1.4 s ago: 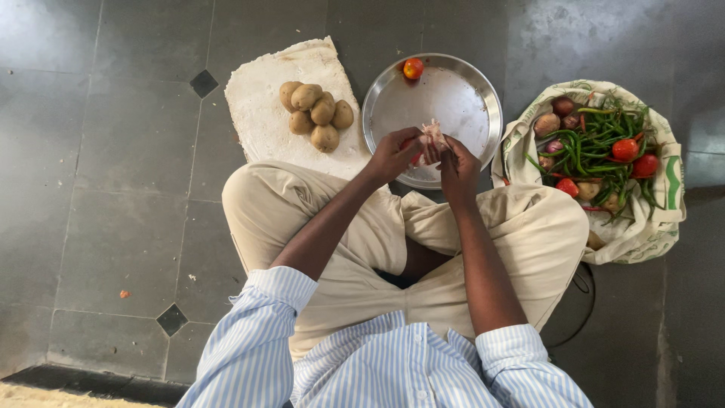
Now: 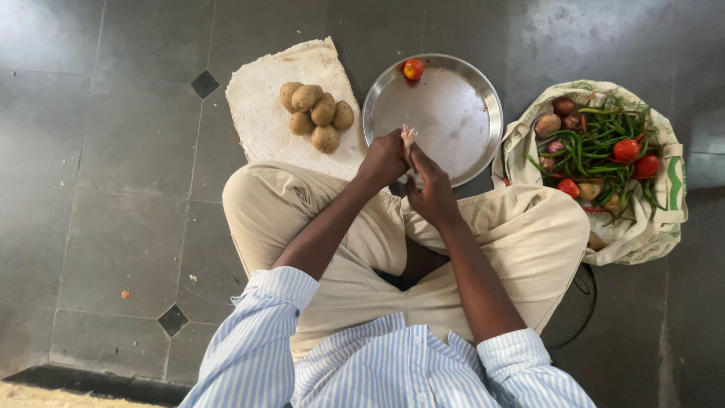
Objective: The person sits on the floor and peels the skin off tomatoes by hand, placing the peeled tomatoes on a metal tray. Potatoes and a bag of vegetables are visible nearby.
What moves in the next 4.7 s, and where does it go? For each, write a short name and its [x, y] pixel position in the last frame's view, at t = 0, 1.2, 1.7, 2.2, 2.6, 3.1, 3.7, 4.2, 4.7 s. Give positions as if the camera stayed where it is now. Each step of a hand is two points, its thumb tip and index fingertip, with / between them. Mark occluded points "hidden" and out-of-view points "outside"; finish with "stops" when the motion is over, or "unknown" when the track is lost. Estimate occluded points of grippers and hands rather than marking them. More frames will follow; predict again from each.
thin pale pink cloth scrap: [409, 139] [392, 143] [392, 146] [395, 143] [399, 143] [402, 141] [395, 144] [409, 145] [426, 134]
left hand: [415, 152]/[404, 141] [407, 158]/[395, 155] [409, 161]/[403, 157] [411, 167]/[402, 165] [409, 167]/[396, 163] [407, 161]/[395, 162] [415, 165]/[404, 160] [411, 167]/[399, 161] [422, 156]/[409, 146]
right hand: [409, 178]/[411, 142] [392, 184]/[401, 148] [395, 177]/[403, 149] [396, 178]/[407, 142] [393, 181]/[404, 147] [396, 173]/[403, 148] [400, 177]/[405, 144] [398, 173]/[410, 151] [437, 150]/[425, 143]

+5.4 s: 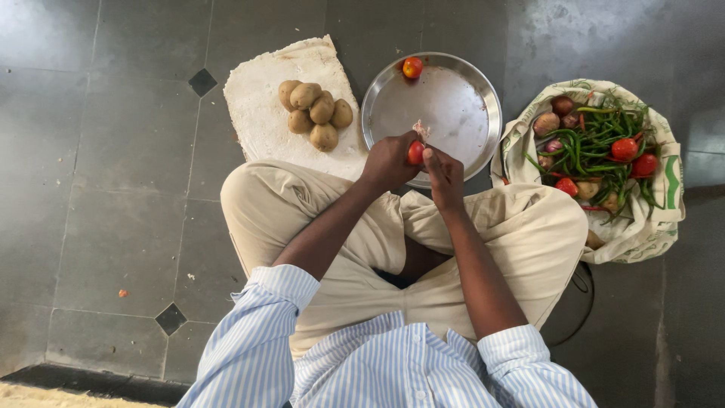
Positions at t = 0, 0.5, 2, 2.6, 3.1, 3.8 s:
small red tomato: [416, 152] [417, 156] [419, 166] [406, 159] [404, 154] [397, 149]
thin pale pink cloth scrap: [420, 130] [418, 131] [420, 140] [408, 138] [402, 130] [401, 134]
left hand: [423, 160]/[418, 144] [425, 162]/[419, 148] [418, 168]/[414, 157] [408, 160]/[400, 153] [410, 157]/[397, 152] [407, 157]/[409, 156]
right hand: [429, 151]/[416, 154] [430, 153]/[418, 151] [429, 150]/[430, 139] [418, 156]/[414, 145] [410, 173]/[413, 139] [405, 169]/[411, 140]

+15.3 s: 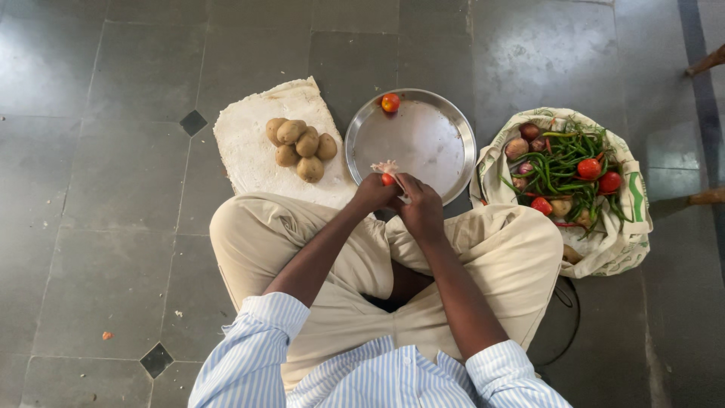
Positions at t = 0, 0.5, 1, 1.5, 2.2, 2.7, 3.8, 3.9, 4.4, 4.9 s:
left hand: [399, 187]/[399, 190] [400, 190]/[397, 190] [397, 196]/[398, 194] [391, 192]/[390, 193] [395, 190]/[394, 191] [391, 186]/[381, 187] [396, 195]/[396, 195] [392, 187]/[386, 186] [395, 194]/[396, 192] [395, 192]/[392, 190]

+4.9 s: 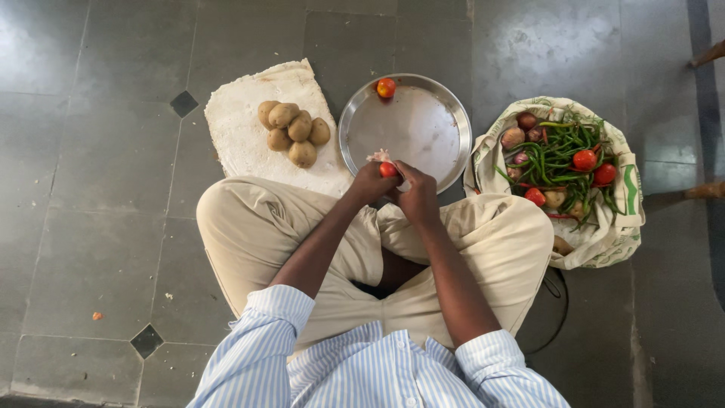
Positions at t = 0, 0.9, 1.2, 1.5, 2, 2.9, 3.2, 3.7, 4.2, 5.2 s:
small red tomato: [387, 169] [385, 168] [385, 168] [382, 174] [386, 176] hidden hidden hidden [383, 148] [365, 96]
thin pale pink cloth scrap: [381, 156] [377, 158] [383, 156] [377, 159] [386, 163] [407, 151] [415, 141] [440, 148] [415, 162] [406, 179]
left hand: [397, 180]/[393, 177] [392, 178]/[385, 178] [395, 179]/[393, 177] [392, 179]/[387, 174] [394, 186]/[390, 190] [385, 172]/[377, 169] [395, 164]/[389, 150] [419, 164]/[414, 149] [392, 151]/[376, 144] [363, 97]/[362, 92]
right hand: [384, 189]/[392, 160] [388, 188]/[387, 163] [387, 188]/[394, 159] [388, 189]/[387, 162] [399, 190]/[390, 163] [405, 167]/[405, 162] [404, 164]/[405, 152] [436, 168]/[438, 157] [422, 174]/[420, 171] [419, 178]/[422, 178]

